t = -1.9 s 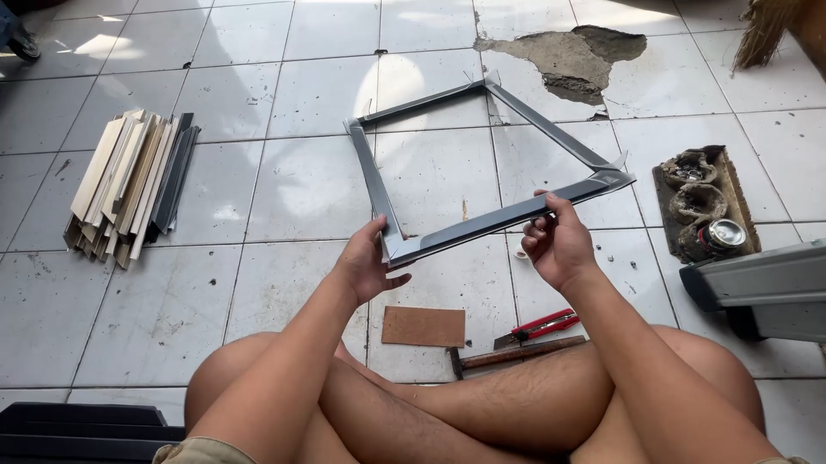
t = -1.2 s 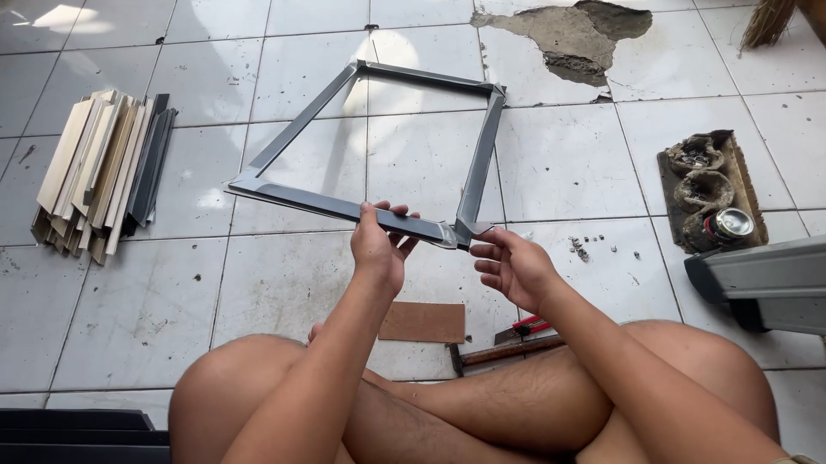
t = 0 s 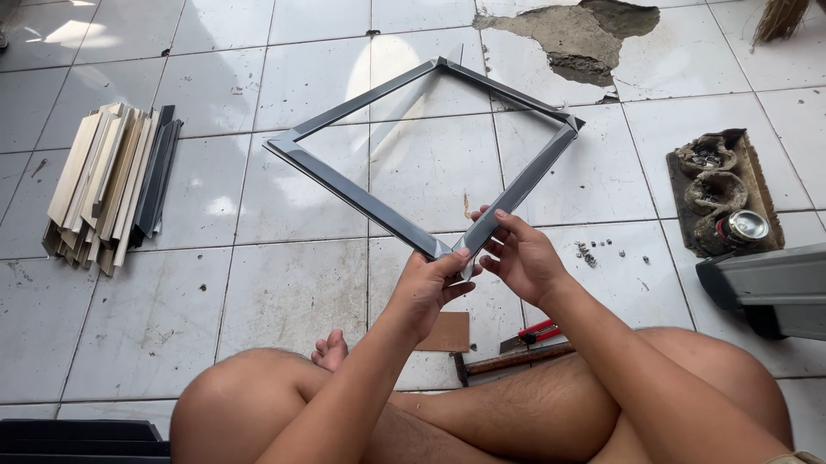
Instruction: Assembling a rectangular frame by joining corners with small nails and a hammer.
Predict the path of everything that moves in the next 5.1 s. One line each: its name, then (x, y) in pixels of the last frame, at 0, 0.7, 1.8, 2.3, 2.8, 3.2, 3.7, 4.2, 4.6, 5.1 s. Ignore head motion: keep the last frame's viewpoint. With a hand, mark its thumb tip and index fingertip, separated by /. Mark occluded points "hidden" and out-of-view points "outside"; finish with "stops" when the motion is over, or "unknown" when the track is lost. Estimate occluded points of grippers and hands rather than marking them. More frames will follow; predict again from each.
dark gray rectangular frame: (432, 152) (433, 168) (400, 158) (407, 155) (465, 137) (468, 139) (455, 152) (413, 147) (390, 149) (407, 146)
left hand: (467, 250)/(456, 249) (423, 211)/(446, 203) (375, 202)/(374, 208) (426, 242)/(442, 251) (437, 226)/(449, 241) (440, 257)/(453, 259) (428, 237)/(441, 226) (392, 193)/(422, 198) (351, 199)/(374, 208) (467, 241)/(461, 253)
right hand: (499, 211)/(484, 205) (457, 243)/(448, 224) (484, 226)/(475, 247) (472, 228)/(468, 242) (506, 207)/(513, 201) (505, 212)/(510, 206) (475, 233)/(478, 224) (463, 244)/(457, 221) (518, 201)/(483, 220) (472, 232)/(469, 239)

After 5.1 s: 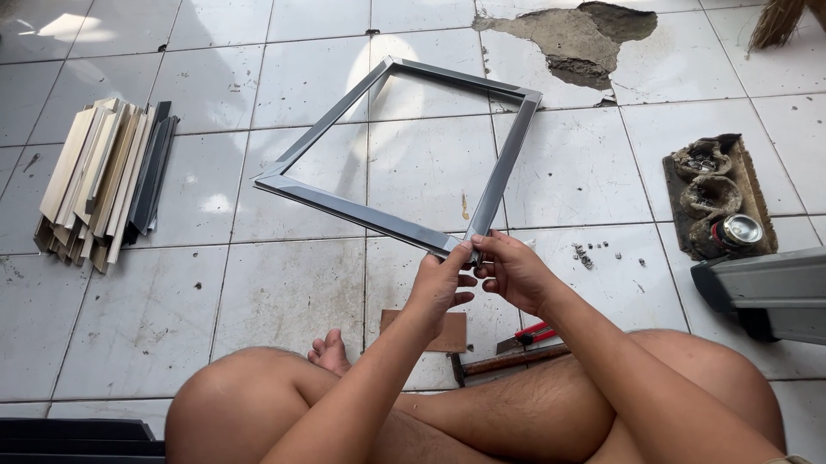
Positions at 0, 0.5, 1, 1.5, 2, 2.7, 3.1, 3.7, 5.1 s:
dark gray rectangular frame: (413, 148) (424, 151) (479, 150) (506, 168) (407, 161) (387, 150) (496, 62) (401, 112) (390, 134)
small brown rectangular board: (436, 333) (436, 333) (436, 333) (436, 333) (436, 333) (436, 333) (436, 333) (436, 333) (414, 281)
left hand: (471, 244)/(464, 256) (471, 260)/(459, 254) (442, 240)/(460, 250) (456, 242)/(455, 229) (347, 194)/(365, 185) (381, 207)/(381, 198) (430, 200)/(384, 177) (382, 202)/(385, 197) (378, 209)/(379, 207)
right hand: (476, 235)/(472, 242) (484, 222)/(472, 234) (509, 210)/(499, 205) (501, 213)/(490, 208) (479, 237)/(475, 210) (494, 221)/(467, 223) (482, 220)/(477, 199) (428, 342)/(419, 311) (454, 286)/(459, 249)

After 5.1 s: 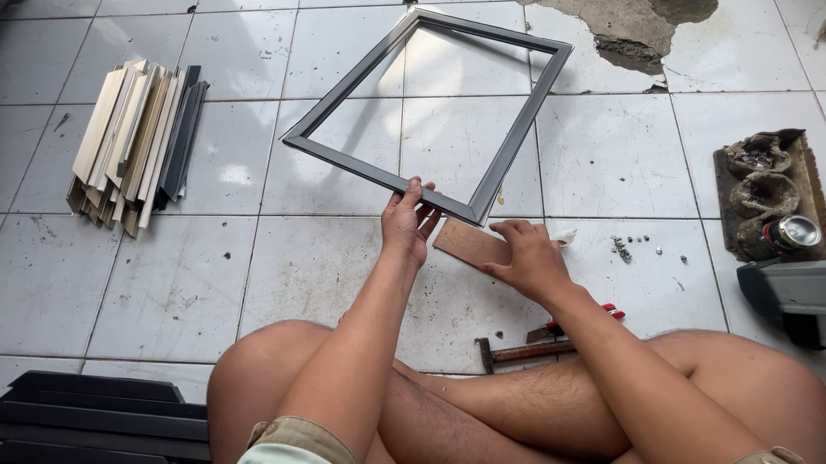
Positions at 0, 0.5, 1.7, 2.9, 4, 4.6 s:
dark gray rectangular frame: (432, 106) (453, 113) (478, 129) stops
small brown rectangular board: (475, 246) (469, 259) (475, 261) (488, 257) (476, 253) (476, 253)
left hand: (415, 182)/(415, 180) (427, 190)/(427, 187) (437, 223)/(430, 225) (475, 288)/(465, 240) (482, 297)/(474, 261) (474, 294)/(477, 249)
right hand: (487, 263)/(494, 227) (510, 256)/(485, 245) (517, 243)/(516, 243) (512, 274)/(518, 248) (661, 232)/(661, 234) (672, 124)/(688, 117)

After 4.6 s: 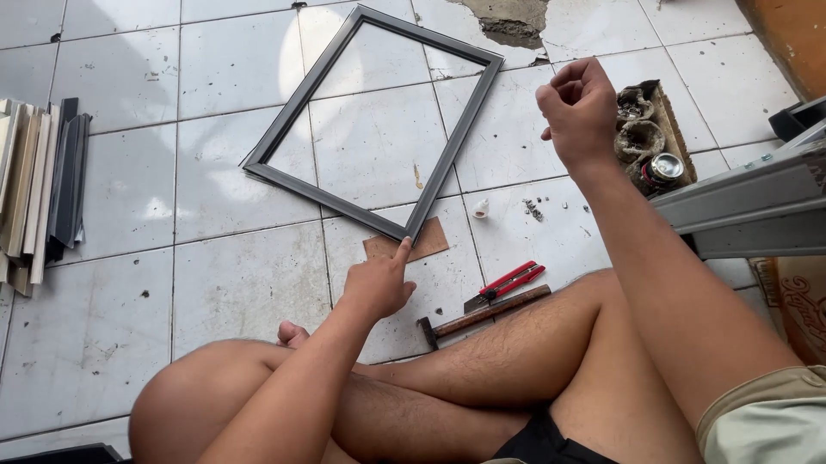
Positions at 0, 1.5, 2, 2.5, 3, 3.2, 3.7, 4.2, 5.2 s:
wooden-handled hammer: (483, 313) (483, 313) (488, 317) (484, 279) (473, 285) (479, 277) (439, 228) stops
left hand: (408, 284)/(403, 240) (406, 278)/(412, 245) (403, 291)/(410, 251) (394, 282)/(408, 249) (383, 272)/(406, 243) stops
right hand: (545, 91)/(556, 82) (421, 225)/(412, 201) (468, 335)/(460, 328) (438, 293)/(441, 293) (427, 300)/(415, 276) (429, 284)/(426, 266) (432, 229)/(420, 205) (431, 232)/(415, 205) (427, 231)/(414, 199)

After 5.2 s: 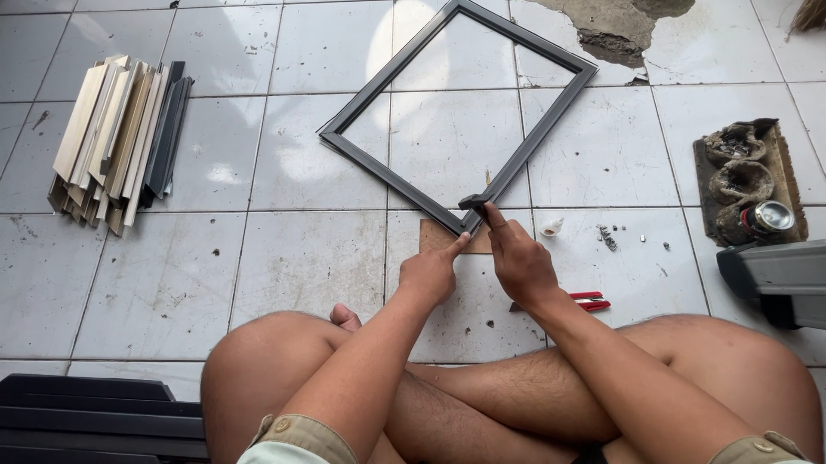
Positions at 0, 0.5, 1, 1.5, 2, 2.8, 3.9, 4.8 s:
wooden-handled hammer: (501, 228) (496, 247) (493, 240) (494, 240) (502, 250) (532, 287) stops
small metal nail: hidden hidden hidden hidden hidden hidden (477, 200) (461, 224)
right hand: (495, 233)/(486, 200) (493, 241)/(480, 217) (489, 237)/(479, 208) (490, 238)/(478, 207) (492, 240)/(479, 221) (640, 206)/(636, 201) (488, 204)/(482, 199) (466, 229)/(465, 225)

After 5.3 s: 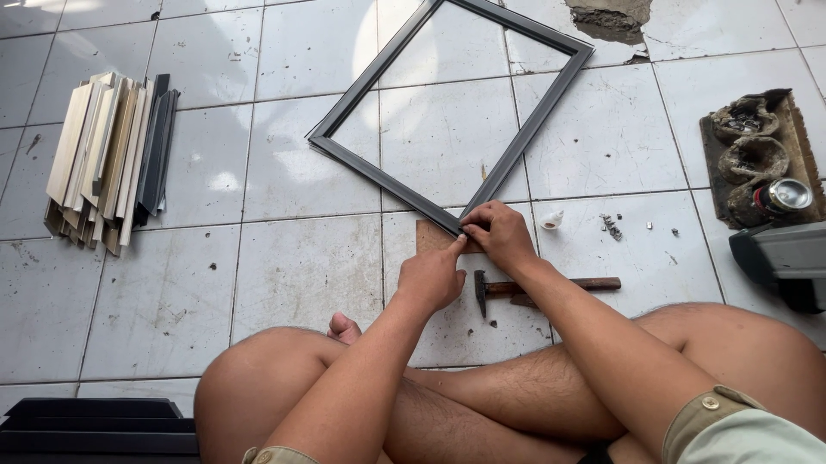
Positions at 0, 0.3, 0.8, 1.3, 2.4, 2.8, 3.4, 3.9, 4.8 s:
wooden-handled hammer: (538, 286) (538, 286) (538, 292) (513, 241) (502, 239) (508, 255) (509, 257) (504, 239) (513, 259)
right hand: (465, 230)/(463, 225) (476, 214)/(473, 211) (500, 312)/(501, 290) (493, 235)/(489, 220) (482, 231)/(478, 214) (475, 240)/(470, 228) (477, 240)/(472, 232) (482, 232)/(481, 217) (479, 240)/(478, 235)

